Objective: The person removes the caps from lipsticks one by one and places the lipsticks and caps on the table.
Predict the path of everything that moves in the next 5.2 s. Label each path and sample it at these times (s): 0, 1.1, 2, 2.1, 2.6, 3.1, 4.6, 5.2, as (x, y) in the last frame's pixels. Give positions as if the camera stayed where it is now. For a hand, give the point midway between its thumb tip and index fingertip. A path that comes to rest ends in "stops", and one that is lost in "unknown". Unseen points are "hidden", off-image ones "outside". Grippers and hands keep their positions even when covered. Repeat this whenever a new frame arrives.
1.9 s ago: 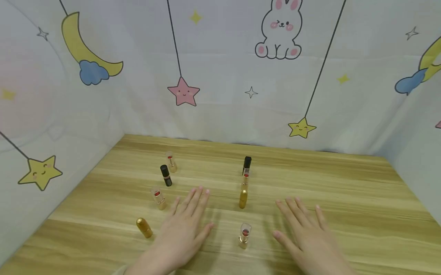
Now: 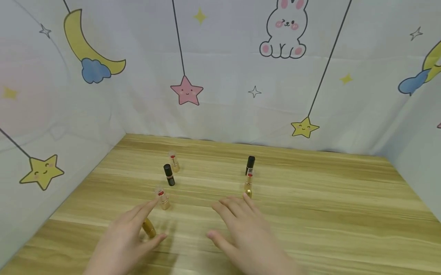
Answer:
gold bullet-shaped lipstick cap: (147, 225) (146, 224) hidden hidden hidden hidden (163, 221) (169, 221)
left hand: (162, 215) (149, 231) (146, 235) (145, 235) (141, 234) (144, 234) (155, 232) (160, 232)
right hand: (205, 215) (146, 218) (135, 224) (135, 226) (138, 224) (141, 223) (157, 221) (161, 223)

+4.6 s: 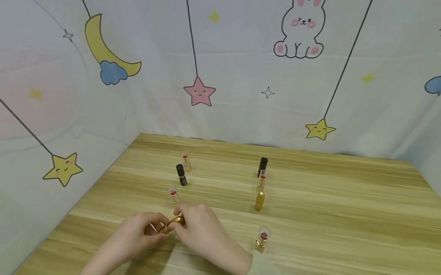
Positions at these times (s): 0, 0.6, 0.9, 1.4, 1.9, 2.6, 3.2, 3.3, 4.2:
gold bullet-shaped lipstick cap: (176, 221) (181, 221) (181, 221) (185, 218) (187, 221) (189, 226) (189, 232) hidden hidden
right hand: (169, 221) (174, 222) (175, 221) (179, 218) (181, 220) (184, 229) (187, 235) (187, 235) (188, 238)

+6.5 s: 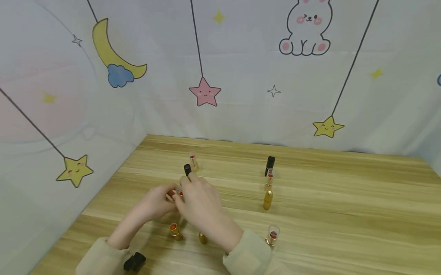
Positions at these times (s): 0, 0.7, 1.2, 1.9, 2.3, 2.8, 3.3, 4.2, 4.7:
clear lipstick cap: (179, 191) hidden hidden hidden hidden (192, 189) stops
right hand: (176, 192) (174, 191) (174, 191) (177, 190) (181, 187) (186, 185) (185, 186) (187, 181) (188, 183)

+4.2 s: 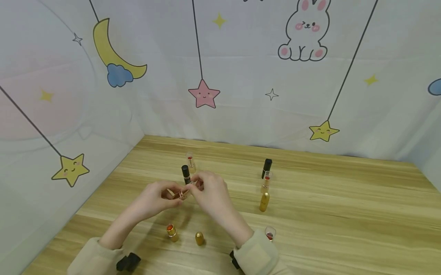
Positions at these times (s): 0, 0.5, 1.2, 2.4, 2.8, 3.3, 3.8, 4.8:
left hand: (182, 195) (181, 196) (183, 197) (181, 200) (179, 201) stops
right hand: (185, 182) (186, 183) (186, 185) (191, 182) (194, 181) (195, 187) (197, 194) (198, 198)

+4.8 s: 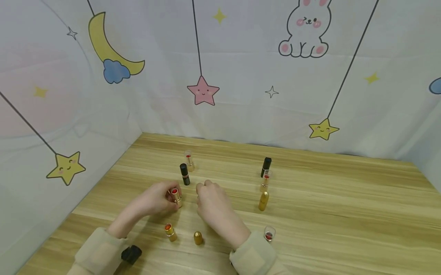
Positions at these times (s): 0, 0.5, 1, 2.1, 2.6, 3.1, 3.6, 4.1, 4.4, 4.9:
left hand: (176, 202) (176, 202) (176, 202) (172, 179) (179, 176) (182, 178) (182, 180) (181, 180) (182, 180) (185, 178)
right hand: (196, 197) (196, 198) (196, 196) (186, 171) (180, 165) (177, 165) (177, 167) (179, 169) (180, 169) (183, 168)

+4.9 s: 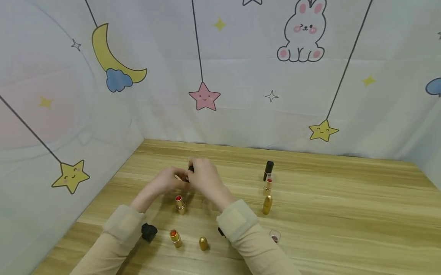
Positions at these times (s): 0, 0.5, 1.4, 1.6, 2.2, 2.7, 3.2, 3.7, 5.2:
black lipstick cap: (192, 169) (199, 169) (202, 171) (202, 171) (201, 171) (204, 171) (207, 170) (209, 176) (207, 184)
right hand: (186, 172) (192, 166) (196, 167) (196, 168) (197, 168) (199, 168) (202, 167) (202, 174) (202, 183)

